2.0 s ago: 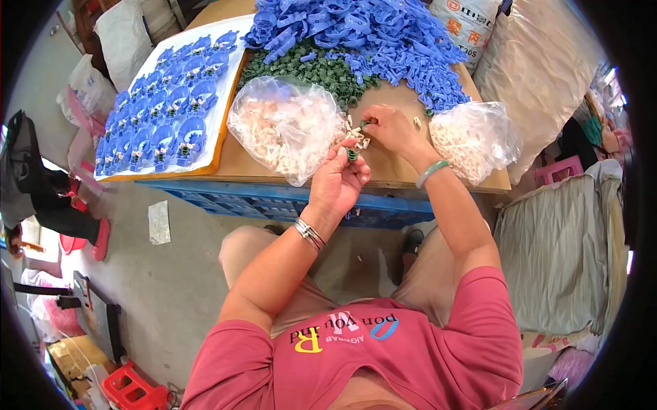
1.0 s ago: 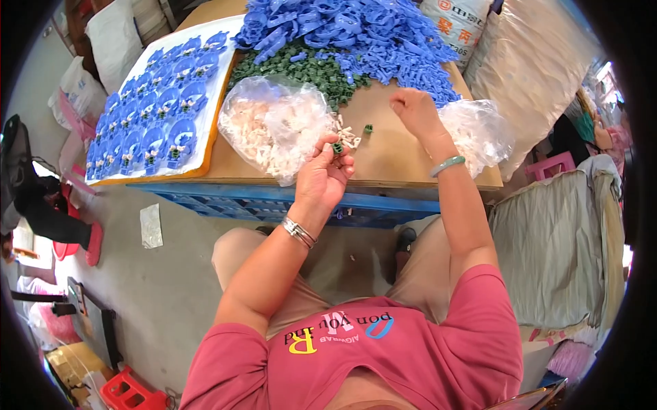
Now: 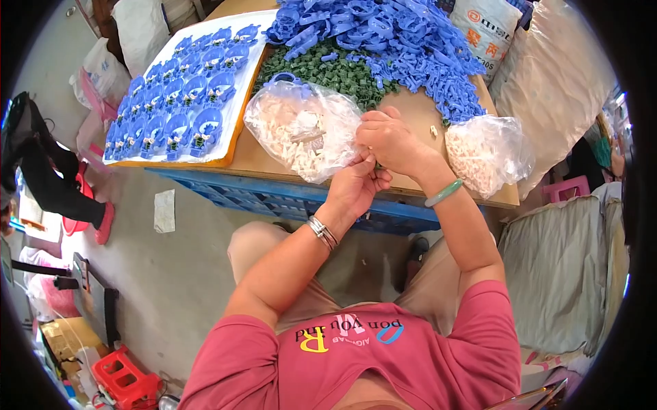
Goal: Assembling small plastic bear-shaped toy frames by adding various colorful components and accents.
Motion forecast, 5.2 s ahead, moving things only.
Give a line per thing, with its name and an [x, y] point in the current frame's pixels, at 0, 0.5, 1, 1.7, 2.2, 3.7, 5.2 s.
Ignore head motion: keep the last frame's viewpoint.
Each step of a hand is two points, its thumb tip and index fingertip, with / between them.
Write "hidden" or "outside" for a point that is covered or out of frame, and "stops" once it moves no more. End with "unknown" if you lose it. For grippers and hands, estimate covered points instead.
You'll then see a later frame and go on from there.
left hand: [370, 156]/[375, 152] [356, 140]/[362, 133] [355, 139]/[368, 137] [358, 136]/[367, 134] [357, 139]/[365, 136] [365, 141]/[372, 130] [354, 136]/[361, 128]
right hand: [371, 150]/[367, 147] [409, 112]/[404, 105] [422, 122]/[422, 115] [424, 122]/[424, 114] [432, 139]/[430, 133] [415, 137]/[411, 128] [384, 146]/[384, 146]

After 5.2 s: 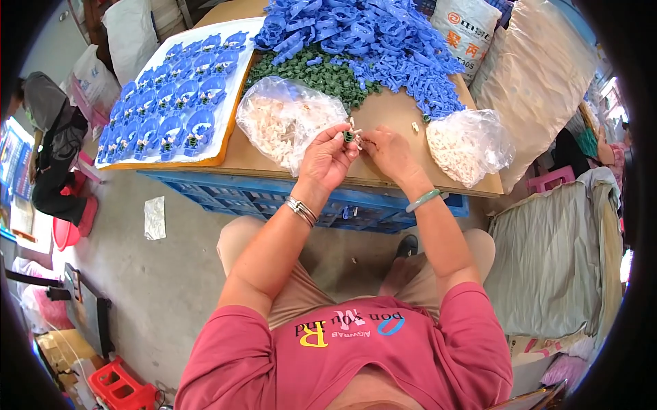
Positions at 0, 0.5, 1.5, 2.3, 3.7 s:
small dark green plastic insert: [347, 135] [350, 137] [362, 147] hidden [410, 160]
left hand: [340, 133]/[346, 125] [342, 134]/[347, 126] [355, 142]/[361, 135] [365, 146]/[382, 157] [371, 155]/[372, 149]
right hand: [368, 142]/[368, 143] [381, 111]/[383, 110] [353, 32]/[356, 34] [395, 150]/[389, 166] [414, 161]/[413, 154]

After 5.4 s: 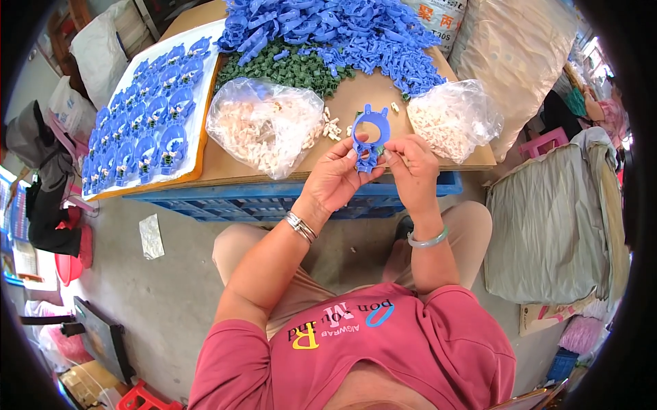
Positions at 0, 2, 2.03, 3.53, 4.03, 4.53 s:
small dark green plastic insert: [380, 151] [343, 141] [342, 140] [378, 166] [358, 147] hidden
blue bear-shaped toy frame: [370, 137] [341, 127] [340, 125] [381, 147] [357, 129] [361, 130]
small cream plastic peg: hidden hidden hidden hidden [367, 138] [356, 147]
left hand: [357, 152]/[366, 138] [329, 137]/[336, 124] [327, 137]/[334, 124] [358, 157]/[373, 145] [344, 144]/[354, 128] [349, 149]/[357, 131]
right hand: [390, 153]/[391, 148] [393, 134]/[391, 126] [394, 130]/[392, 123] [365, 126]/[359, 124] [381, 144]/[382, 136] [366, 148]/[368, 143]

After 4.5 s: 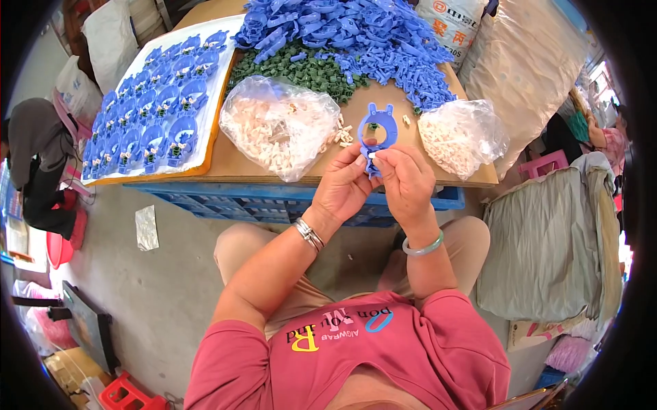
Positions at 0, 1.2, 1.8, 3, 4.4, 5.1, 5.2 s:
blue bear-shaped toy frame: [376, 139] [381, 143] [382, 143] [388, 148] [390, 147] [385, 145] [385, 145]
right hand: [381, 158]/[384, 153] [381, 167]/[384, 165] [382, 168]/[386, 165] [389, 169]/[389, 158] [384, 165]/[386, 160] stops

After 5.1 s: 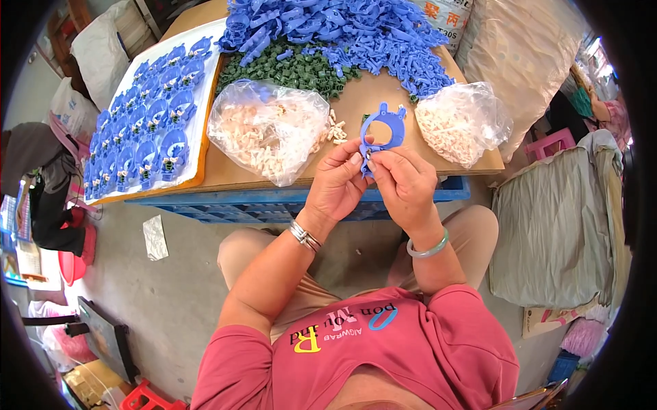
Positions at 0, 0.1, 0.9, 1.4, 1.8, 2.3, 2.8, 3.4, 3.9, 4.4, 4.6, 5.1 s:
blue bear-shaped toy frame: [379, 140] [378, 140] [364, 134] [376, 140] [377, 140] [376, 140] [376, 141] [371, 137] [370, 136] [374, 140] stops
small cream plastic peg: [371, 164] [370, 163] [383, 148] [379, 153] [379, 150] [380, 151] [380, 154] [377, 151] [378, 149] [380, 150] [379, 151] [380, 156]
left hand: [356, 154]/[366, 135] [357, 156]/[366, 137] [347, 146]/[360, 137] [352, 149]/[367, 141] [353, 150]/[368, 140] [352, 151]/[367, 141] [354, 150]/[371, 144] [351, 148]/[367, 141] [351, 147]/[369, 137] [353, 153]/[372, 139] [352, 155]/[371, 138] [354, 149]/[377, 146]
right hand: [376, 163]/[378, 156] [375, 163]/[378, 157] [394, 158]/[396, 156] [387, 160]/[389, 160] [388, 159]/[391, 159] [386, 161]/[389, 161] [391, 165]/[392, 163] [389, 160]/[390, 156] [389, 157]/[389, 151] [387, 156]/[389, 153] [387, 158]/[388, 155] [394, 165]/[391, 160]

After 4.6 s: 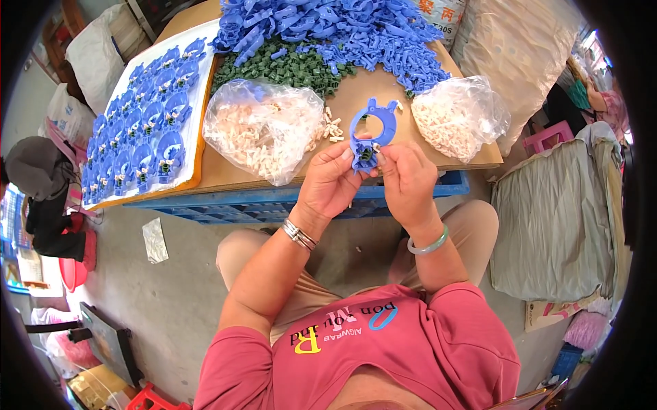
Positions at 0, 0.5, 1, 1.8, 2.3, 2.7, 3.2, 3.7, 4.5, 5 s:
blue bear-shaped toy frame: [370, 136] [373, 139] [374, 141] [369, 133] [359, 127] [368, 135] [367, 134] [373, 135] [366, 132] [367, 137]
left hand: [349, 152]/[368, 135] [351, 146]/[374, 142] [350, 147]/[374, 146] [348, 144]/[370, 135] [344, 139]/[360, 126] [354, 150]/[367, 130] [355, 151]/[367, 128] [360, 157]/[370, 131] [354, 146]/[368, 130] [353, 149]/[366, 136]
right hand: [385, 154]/[386, 151] [392, 161]/[389, 157] [391, 166]/[388, 163] [385, 152]/[390, 144] [387, 154]/[389, 148] [391, 151]/[393, 143] [386, 150]/[390, 144] [387, 150]/[390, 148] [394, 139]/[400, 134] [375, 142]/[385, 143]

